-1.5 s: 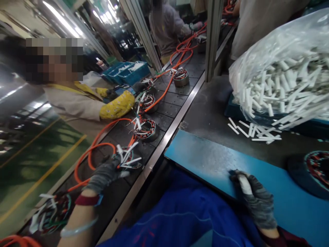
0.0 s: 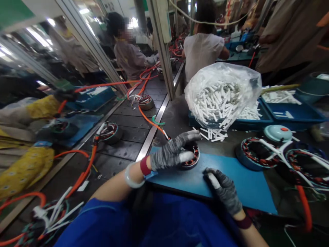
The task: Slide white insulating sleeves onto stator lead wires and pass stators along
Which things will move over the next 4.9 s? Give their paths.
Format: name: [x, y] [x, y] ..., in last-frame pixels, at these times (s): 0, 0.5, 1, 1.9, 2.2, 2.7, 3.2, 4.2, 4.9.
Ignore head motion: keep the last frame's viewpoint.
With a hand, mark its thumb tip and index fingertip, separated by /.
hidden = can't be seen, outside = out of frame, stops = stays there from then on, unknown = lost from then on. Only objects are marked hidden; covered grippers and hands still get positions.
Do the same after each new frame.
copper-wound stator with orange cable: [188, 155] [185, 154] [191, 160] [192, 165] [193, 165] [192, 164] [186, 160] stops
left hand: [191, 153]/[197, 139] [173, 151]/[166, 149] [189, 150]/[191, 143] unknown
right hand: [209, 175]/[205, 170] [191, 155]/[184, 148] [198, 150]/[193, 148] [190, 157]/[189, 157] [201, 159]/[198, 157] [203, 173]/[206, 164] [212, 154]/[212, 152] [204, 163]/[200, 158] [207, 167]/[206, 162]

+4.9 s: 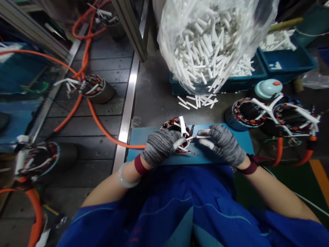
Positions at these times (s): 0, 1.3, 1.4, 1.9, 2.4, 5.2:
copper-wound stator with orange cable: [175, 134] [174, 135] [173, 135] [175, 133] [173, 132] [34, 219]
copper-wound stator with orange cable: [98, 89] [98, 89] [98, 89] [98, 89] [98, 89] [128, 130]
white insulating sleeve: [203, 137] [189, 117] [189, 117] [189, 117] [191, 118] hidden
white insulating sleeve: hidden [206, 107] [211, 119] [198, 133] [187, 139] hidden
left hand: [184, 139]/[174, 138] [178, 140]/[177, 129] [176, 139]/[180, 133] [176, 140]/[181, 132] [176, 141]/[182, 136] [138, 131]/[133, 125]
right hand: [198, 140]/[196, 134] [208, 112]/[205, 104] [214, 123]/[208, 115] [199, 136]/[193, 130] [189, 141]/[186, 138] [200, 141]/[195, 141]

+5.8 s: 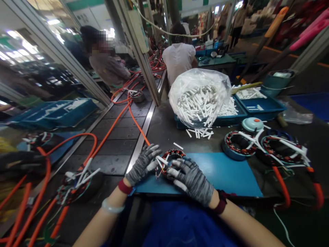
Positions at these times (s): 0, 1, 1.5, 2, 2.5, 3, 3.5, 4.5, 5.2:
copper-wound stator with orange cable: [174, 163] [172, 175] [173, 172] [178, 170] [179, 173] [172, 166] [169, 167] hidden [171, 161]
white insulating sleeve: [178, 146] [178, 146] [178, 146] [178, 146] [178, 146] [178, 146] [183, 143] [188, 164] [190, 166]
right hand: [176, 180]/[168, 171] [181, 170]/[179, 166] [180, 171]/[176, 167] [181, 170]/[178, 166] [190, 164]/[190, 159] [189, 165]/[190, 158] [185, 150]/[183, 147] [187, 169]/[182, 167] [189, 165]/[189, 168]

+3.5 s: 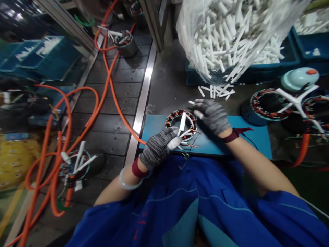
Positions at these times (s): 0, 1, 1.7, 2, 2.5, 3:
white insulating sleeve: [193, 103] [200, 126] [202, 128] [194, 120] [202, 118] [201, 118]
white insulating sleeve: hidden hidden hidden hidden [202, 93] [210, 132]
right hand: [195, 112]/[192, 108] [197, 131]/[191, 129] [200, 128]/[198, 131] [195, 119]/[191, 119] [201, 102]/[201, 99] [216, 133]/[214, 131]

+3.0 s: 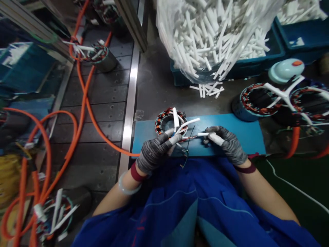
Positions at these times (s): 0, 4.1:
copper-wound stator with orange cable: [171, 126] [6, 241]
copper-wound stator with orange cable: [104, 58] [119, 125]
left hand: [173, 142]/[179, 136] [131, 111]/[124, 105]
right hand: [209, 135]/[207, 132] [205, 140]/[199, 136]

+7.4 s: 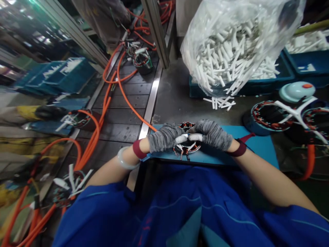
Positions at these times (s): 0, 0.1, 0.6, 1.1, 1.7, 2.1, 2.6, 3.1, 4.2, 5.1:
copper-wound stator with orange cable: [187, 139] [188, 138] [191, 138] [186, 133] [188, 138] [189, 137] [189, 137] hidden [188, 137] [188, 138]
white insulating sleeve: hidden hidden hidden hidden [226, 125] [216, 140] [215, 141] [206, 137] [209, 135] [209, 136]
white insulating sleeve: hidden hidden hidden hidden hidden hidden hidden hidden [233, 117] [210, 147]
left hand: [188, 137]/[182, 138] [191, 137]/[181, 136] [202, 137]/[194, 135] [181, 142]/[185, 138] [193, 143]/[194, 139] [194, 143]/[194, 142] [196, 139]/[194, 137] unknown
right hand: [188, 137]/[185, 135] [190, 137]/[187, 133] [200, 133]/[201, 130] [199, 134]/[201, 129] [220, 131]/[226, 126] [214, 144]/[209, 138] [210, 142]/[208, 137] [211, 138]/[210, 135] [230, 120]/[231, 116] [207, 151]/[204, 146]

